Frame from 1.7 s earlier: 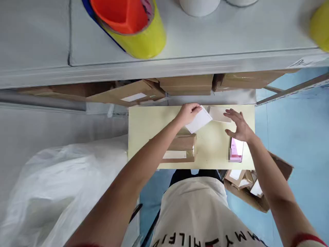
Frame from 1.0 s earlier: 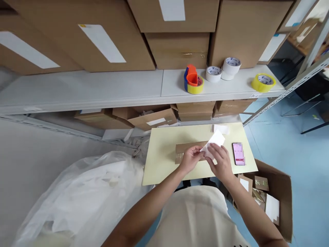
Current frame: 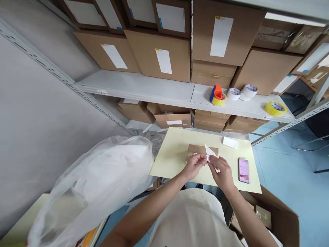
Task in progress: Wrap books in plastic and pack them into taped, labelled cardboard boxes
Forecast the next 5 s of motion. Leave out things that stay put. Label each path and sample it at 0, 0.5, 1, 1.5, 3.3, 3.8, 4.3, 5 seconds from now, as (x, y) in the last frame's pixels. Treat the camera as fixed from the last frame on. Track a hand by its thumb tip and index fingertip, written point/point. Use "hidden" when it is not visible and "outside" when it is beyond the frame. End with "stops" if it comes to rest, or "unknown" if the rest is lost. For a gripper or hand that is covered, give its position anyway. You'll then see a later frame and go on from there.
white adhesive label: (211, 152) (209, 151) (197, 145) (182, 139) (189, 126) (182, 137) (202, 150) (204, 155)
left hand: (209, 159)/(206, 162) (213, 157)/(212, 161) (200, 148)/(199, 153) (186, 141)/(186, 146) (154, 116)/(157, 116) (181, 145)/(180, 143) (193, 147)/(191, 150) (196, 153)/(195, 158)
right hand: (210, 163)/(206, 160) (212, 159)/(210, 160) (200, 149)/(197, 150) (186, 144)/(183, 144) (189, 131)/(191, 135) (184, 137)/(186, 141) (207, 153)/(207, 154) (210, 154)/(209, 158)

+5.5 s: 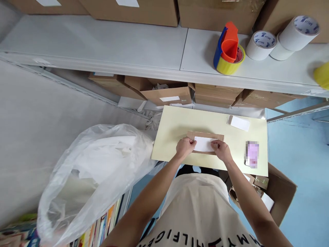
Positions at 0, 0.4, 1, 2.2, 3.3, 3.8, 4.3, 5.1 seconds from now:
white adhesive label: (205, 144) (206, 145) (207, 144) (233, 182) (304, 246) (294, 226) hidden hidden
small taped cardboard box: (205, 143) (205, 143) (205, 143) (230, 176) (301, 241) (292, 226) hidden hidden
left hand: (196, 142)/(194, 147) (196, 144)/(195, 140) (198, 160)/(202, 144) (220, 168)/(221, 150) (278, 218)/(286, 207) (235, 188)/(234, 176) (170, 197)/(170, 181) outside/(98, 243)
right hand: (212, 144)/(211, 144) (213, 147)/(213, 142) (205, 161)/(207, 146) (243, 190)/(247, 187) (275, 233)/(277, 230) (261, 193)/(256, 186) (177, 187)/(175, 180) (116, 237)/(111, 238)

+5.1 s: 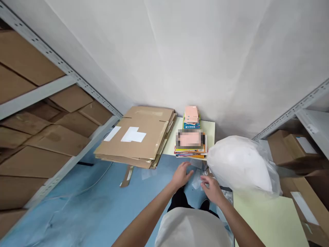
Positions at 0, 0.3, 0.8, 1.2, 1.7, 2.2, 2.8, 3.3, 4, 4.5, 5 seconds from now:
black "365" book: (190, 140) (190, 140) (189, 140) (188, 140) (195, 140) (191, 132) (202, 147) (277, 236) outside outside outside
thin pink notebook: (190, 139) (190, 139) (188, 139) (184, 137) (182, 136) (182, 136) (182, 136) (182, 136) hidden hidden hidden
left hand: (192, 171)/(193, 165) (186, 155)/(189, 146) (185, 150)/(191, 144) (183, 144)/(186, 140) (181, 143)/(184, 140) (176, 141)/(184, 136) (191, 144)/(196, 141) (267, 212)/(268, 198) outside outside outside
right hand: (201, 184)/(198, 177) (193, 155)/(199, 149) (196, 146)/(199, 147) (196, 144)/(201, 147) (203, 145)/(210, 145) (197, 146)/(202, 145) (213, 161)/(219, 160) outside outside outside outside

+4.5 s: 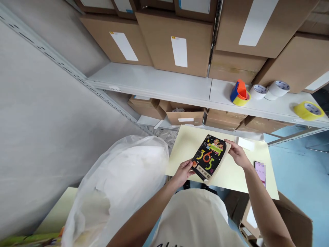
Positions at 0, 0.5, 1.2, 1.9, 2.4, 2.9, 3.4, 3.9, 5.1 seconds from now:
black "365" book: (209, 158) (211, 155) (214, 154) (214, 156) (213, 157) (210, 157) (202, 151) (189, 149) (187, 138)
left hand: (194, 162)/(198, 161) (202, 165)/(203, 166) (200, 160)/(201, 159) (197, 162)/(197, 156) (200, 164)/(204, 164) (201, 159)/(201, 157) (192, 152)/(195, 150) (184, 159)/(181, 150) (182, 150)/(179, 141)
right hand: (227, 148)/(222, 141) (220, 146)/(223, 140) (227, 142)/(226, 138) (233, 141)/(228, 138) (220, 142)/(218, 141) (220, 145)/(218, 136) (207, 167)/(207, 153) (192, 159)/(193, 153) (190, 151)/(192, 142)

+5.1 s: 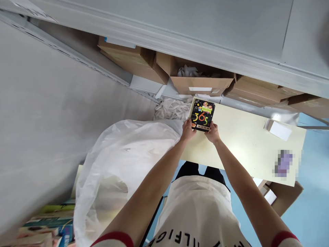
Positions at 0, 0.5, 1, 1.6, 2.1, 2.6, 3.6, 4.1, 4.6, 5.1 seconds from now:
orange and blue tape dispenser: outside outside outside (267, 148) (263, 148) stops
translucent plastic wrapping sleeve: hidden hidden hidden hidden hidden hidden hidden (141, 187) outside (270, 225)
left hand: (195, 130)/(191, 118) (283, 103)/(285, 87) outside (266, 157)/(261, 150) (261, 159)/(256, 150) (259, 164)/(251, 148) (154, 187)/(147, 174) (156, 185)/(154, 174) (161, 207)/(161, 201) (201, 187)/(206, 154)
right hand: (205, 133)/(208, 121) outside unknown

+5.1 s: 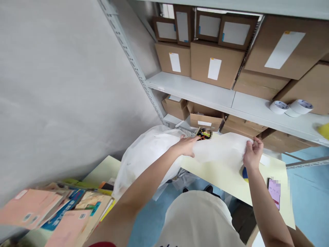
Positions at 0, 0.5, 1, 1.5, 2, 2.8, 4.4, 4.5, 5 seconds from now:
black "365" book: (204, 134) (204, 134) (204, 134) (204, 134) (204, 135) (228, 163) (228, 170) (229, 170) (238, 173)
translucent plastic wrapping sleeve: (221, 149) (229, 164) (220, 163) (219, 163) (217, 159) stops
left hand: (195, 159)/(200, 139) (228, 172)/(232, 160) (210, 177)/(209, 163) (207, 177)/(207, 157) unknown
right hand: (248, 141)/(251, 138) (242, 156)/(241, 154) (224, 177)/(225, 167) (221, 177)/(227, 168) (207, 142)/(207, 142) (231, 173)/(231, 172) (230, 175)/(233, 172) (232, 174)/(235, 173) (240, 179)/(242, 182)

